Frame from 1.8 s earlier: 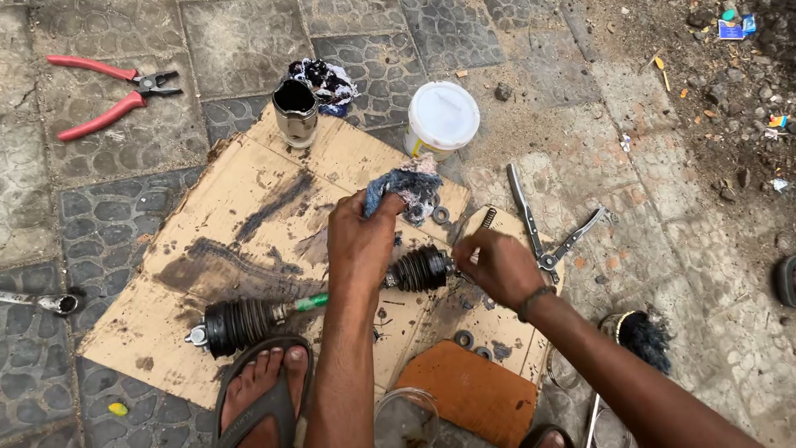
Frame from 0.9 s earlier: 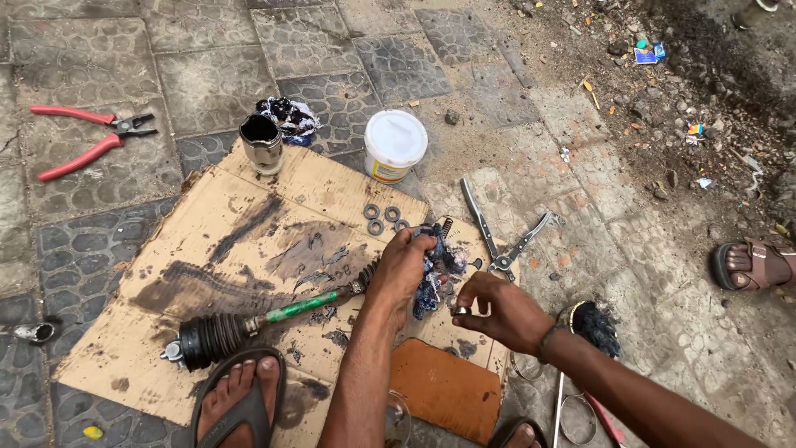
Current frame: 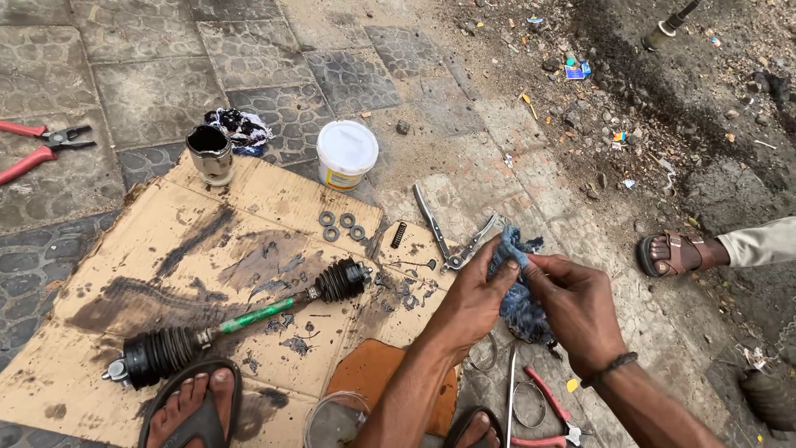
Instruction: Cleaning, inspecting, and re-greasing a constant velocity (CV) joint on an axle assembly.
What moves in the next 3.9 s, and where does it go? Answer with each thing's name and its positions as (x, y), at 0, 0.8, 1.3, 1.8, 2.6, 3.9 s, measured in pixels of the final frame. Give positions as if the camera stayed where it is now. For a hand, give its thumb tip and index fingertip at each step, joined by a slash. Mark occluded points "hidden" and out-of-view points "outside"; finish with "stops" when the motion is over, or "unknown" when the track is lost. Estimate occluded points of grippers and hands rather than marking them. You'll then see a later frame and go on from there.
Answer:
greasy blue rag: (519, 284) (522, 276) (526, 275) (516, 250) (496, 261) (524, 280)
left hand: (509, 264)/(517, 245) (502, 260)/(513, 253) (517, 278)/(522, 264) (499, 261)/(507, 242) (472, 265)/(480, 253) (509, 238)/(516, 261)
right hand: (534, 270)/(524, 264) (547, 260)/(544, 251) (533, 270)/(529, 253) (534, 265)/(533, 244) (505, 279)/(506, 269) (528, 260)/(518, 264)

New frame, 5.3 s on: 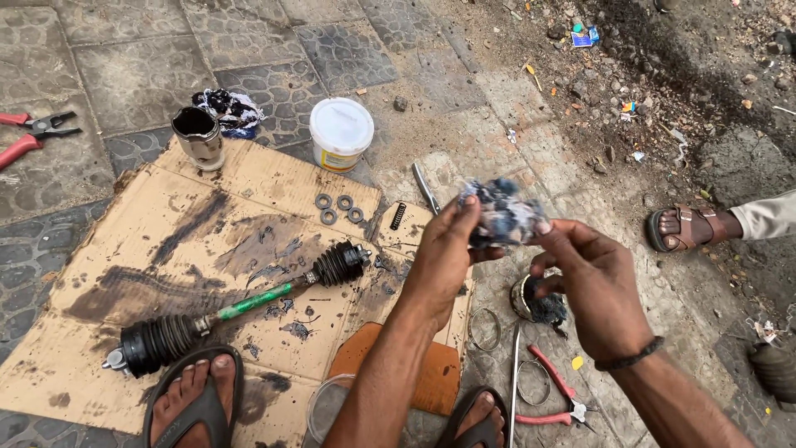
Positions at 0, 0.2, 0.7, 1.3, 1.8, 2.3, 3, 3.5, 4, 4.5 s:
greasy blue rag: (504, 214) (531, 231) (519, 236) (511, 224) (510, 220) (496, 220) (523, 220) (474, 199) (509, 210) (506, 220)
left hand: (477, 207)/(481, 194) (518, 236)/(505, 205) (498, 211)/(490, 256) (493, 217)/(496, 248) (502, 212)/(491, 257) (523, 242)/(511, 248) (527, 235)/(517, 230) (493, 204)/(487, 246) (523, 232)/(504, 246) (503, 213)/(495, 264)
right hand: (556, 231)/(546, 234) (541, 251)/(528, 254) (528, 251)/(516, 272) (518, 259)/(518, 252) (507, 281)/(517, 255) (510, 265)/(514, 226) (547, 230)/(520, 246) (539, 239)/(515, 249) (550, 229)/(529, 262) (537, 242)/(521, 269)

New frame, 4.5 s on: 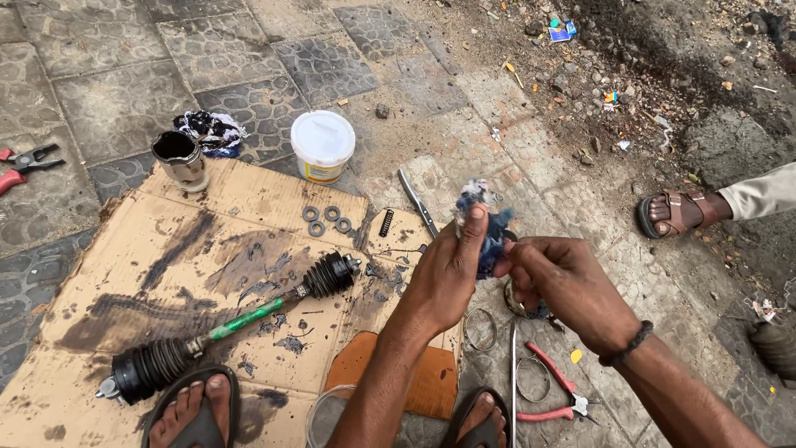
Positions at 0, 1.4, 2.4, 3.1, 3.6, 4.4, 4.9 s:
greasy blue rag: (485, 228) (481, 252) (471, 259) (309, 204) (266, 207) (339, 215) (389, 251)
small steel roller ring: (507, 239) hidden hidden (411, 253) (314, 210) (319, 221) (322, 228)
left hand: (480, 221)/(479, 272) (500, 245)/(490, 252) (480, 247)/(488, 260) (305, 178)/(319, 192) (254, 181)/(267, 199) (342, 202)/(339, 201) (391, 240)/(363, 234)
right hand: (518, 246)/(505, 275) (508, 255)/(495, 250) (493, 258)/(484, 242) (411, 266)/(416, 257) (311, 230)/(326, 209) (399, 354)/(413, 342) (404, 353)/(407, 332)

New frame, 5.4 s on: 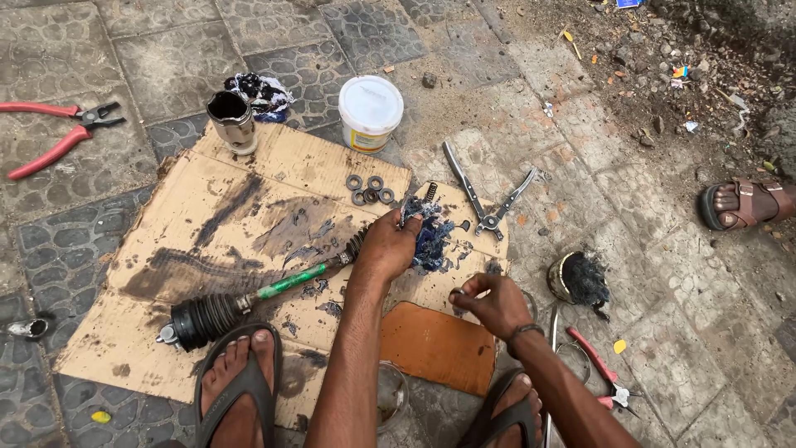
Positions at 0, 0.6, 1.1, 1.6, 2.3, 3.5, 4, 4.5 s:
greasy blue rag: (428, 235) (497, 203) (579, 214) (534, 215) (525, 209) (541, 232) (589, 229) (582, 217)
small steel roller ring: (456, 296) hidden hidden hidden hidden (556, 238) (572, 219) (602, 199)
left hand: (417, 216)/(397, 212) (479, 212)/(489, 217) (588, 219)/(582, 217) (526, 200)/(529, 231) (526, 200)/(535, 229) (536, 194)/(533, 210) (548, 207)/(567, 216) (567, 227)/(570, 203)
right hand: (455, 304)/(468, 303) (514, 188)/(519, 201) (602, 220)/(592, 215) (562, 252)/(549, 238) (569, 240)/(559, 232) (543, 266)/(549, 221) (551, 248)/(564, 206) (600, 216)/(607, 182)

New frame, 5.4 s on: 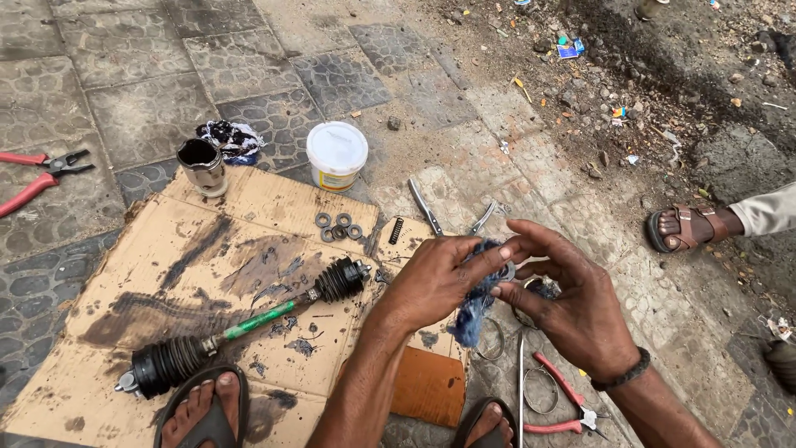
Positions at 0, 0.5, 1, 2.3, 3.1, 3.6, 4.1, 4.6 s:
greasy blue rag: (479, 292) (488, 246) (500, 251) (500, 256) (498, 274) (413, 333) (400, 318) (425, 283)
small steel roller ring: (505, 269) hidden hidden (498, 239) (490, 297) (401, 206) (368, 213) (333, 221)
left hand: (509, 259)/(499, 265) (474, 224)/(468, 251) (494, 233)/(498, 249) (481, 236)/(497, 247) (484, 243)/(487, 286) (412, 304)/(398, 328) (390, 283)/(387, 294) (371, 247)/(377, 271)
right hand: (500, 298)/(511, 223) (533, 256)/(527, 246) (531, 267)/(536, 232) (521, 281)/(524, 268) (499, 317)/(498, 312) (404, 214)/(407, 215) (337, 234)/(333, 221) (414, 306)/(413, 286)

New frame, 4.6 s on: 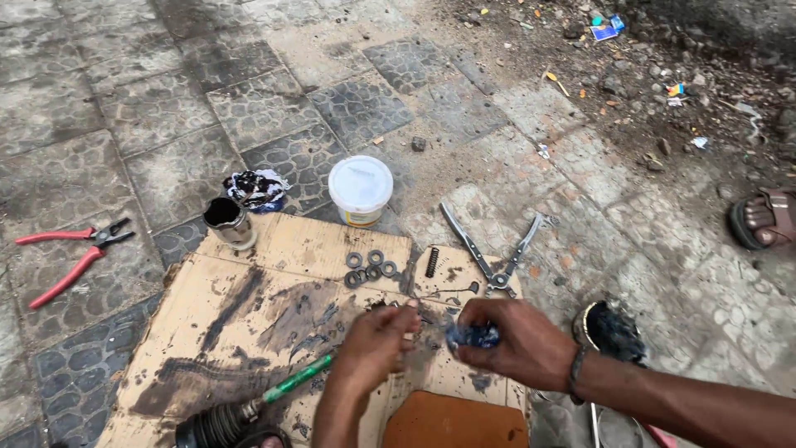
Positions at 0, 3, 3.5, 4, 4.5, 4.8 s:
greasy blue rag: (471, 336) hidden hidden outside outside hidden
metal CV joint housing cup: (230, 224) (416, 424) (437, 433) outside outside outside
left hand: (407, 302)/(418, 324) outside/(458, 369) outside/(439, 370) outside outside outside

